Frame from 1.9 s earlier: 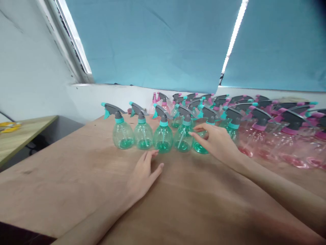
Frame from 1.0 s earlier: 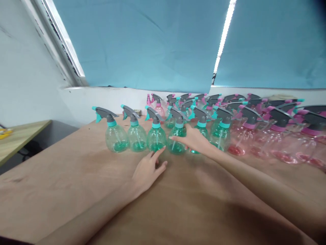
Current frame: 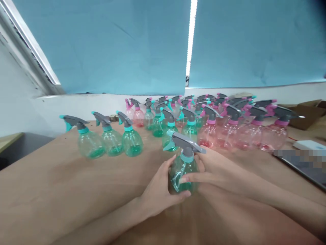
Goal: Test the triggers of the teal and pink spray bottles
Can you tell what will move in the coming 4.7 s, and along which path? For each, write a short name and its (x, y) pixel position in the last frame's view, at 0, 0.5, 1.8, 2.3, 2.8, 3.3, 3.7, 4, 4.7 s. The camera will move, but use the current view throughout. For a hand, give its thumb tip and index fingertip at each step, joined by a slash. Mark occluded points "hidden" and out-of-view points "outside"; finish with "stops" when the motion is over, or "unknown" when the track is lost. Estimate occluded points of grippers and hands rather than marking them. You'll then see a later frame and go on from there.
teal spray bottle with grey head: (185, 167) (222, 167) (229, 156) (226, 153) (227, 154) (226, 154) (226, 154) (226, 154) (228, 152)
left hand: (188, 193)/(177, 155) (228, 199)/(213, 158) unknown
right hand: (181, 178)/(176, 155) (213, 155)/(206, 143) (221, 149)/(216, 147) (215, 144)/(207, 137) (215, 150)/(206, 135) (214, 151)/(204, 135) (216, 151)/(204, 138) (216, 152)/(210, 147) (221, 149)/(220, 151)

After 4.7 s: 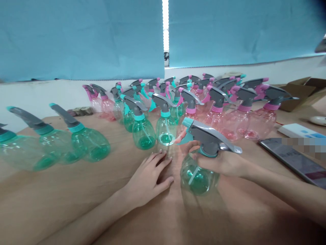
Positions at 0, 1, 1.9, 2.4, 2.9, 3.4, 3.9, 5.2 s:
right hand: (195, 155)/(193, 160) (193, 153)/(177, 137) (188, 153)/(173, 129) (190, 153)/(173, 125) (193, 154)/(176, 141) (196, 154)/(189, 149) (189, 151)/(173, 128) (186, 149)/(179, 146)

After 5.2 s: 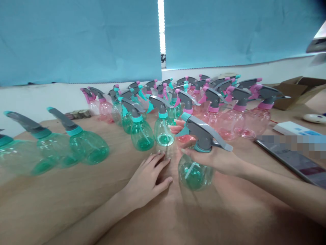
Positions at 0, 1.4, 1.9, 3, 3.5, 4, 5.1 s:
right hand: (183, 150)/(176, 147) (187, 151)/(178, 146) (190, 152)/(182, 149) (187, 151)/(173, 127) (188, 150)/(176, 137) (189, 149)/(180, 143) (192, 152)/(189, 149)

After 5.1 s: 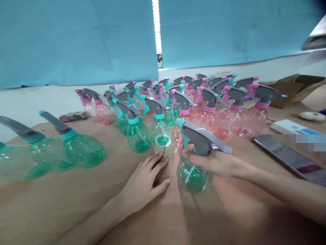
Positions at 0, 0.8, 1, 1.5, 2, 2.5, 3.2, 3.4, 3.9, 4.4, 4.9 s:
teal spray bottle with grey head: (197, 161) (196, 164) (194, 162) (168, 166) (108, 154) (110, 143) (109, 138) stops
teal spray bottle with grey head: (137, 128) (137, 128) (137, 128) (137, 128) (137, 128) (137, 128) (137, 128) (137, 128) (139, 135) (147, 165) (190, 168)
left hand: (168, 180)/(168, 161) (168, 179)/(169, 161) (169, 179)/(168, 162) (145, 194)/(147, 176) (98, 210)/(104, 190) (97, 211)/(104, 192) (113, 197)/(119, 180) (125, 189)/(130, 174) (129, 185)/(134, 171) (148, 199)/(139, 165) (197, 205)/(184, 161)
right hand: (189, 154)/(185, 152) (175, 163)/(171, 136) (188, 170)/(183, 135) (168, 186)/(172, 156) (95, 167)/(115, 143) (101, 150)/(115, 135) (135, 144)/(144, 131) (128, 142)/(141, 122) (129, 143)/(141, 128) (133, 188)/(149, 163) (176, 171)/(176, 145)

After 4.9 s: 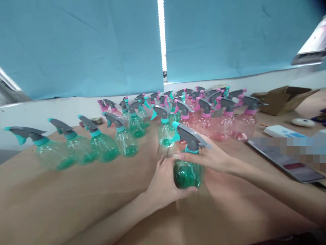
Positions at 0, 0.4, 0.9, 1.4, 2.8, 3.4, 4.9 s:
teal spray bottle with grey head: (189, 160) (196, 154) (194, 148) stops
left hand: (195, 191)/(184, 155) (200, 186)/(188, 153) (179, 173)/(180, 162) (177, 172)/(178, 160) stops
right hand: (177, 156)/(177, 140) (187, 146)/(176, 135) (186, 141)/(181, 137) (189, 141)/(189, 139) (184, 140)/(182, 140) (184, 141)/(183, 140) (187, 143)/(185, 143)

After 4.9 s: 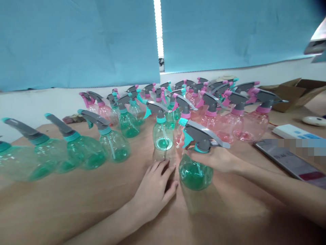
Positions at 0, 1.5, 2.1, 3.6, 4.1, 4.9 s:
right hand: (189, 152)/(187, 152) (183, 150)/(182, 151) (183, 150)/(181, 150) (187, 151)/(182, 147) (185, 152)/(182, 149) (183, 149)/(181, 148)

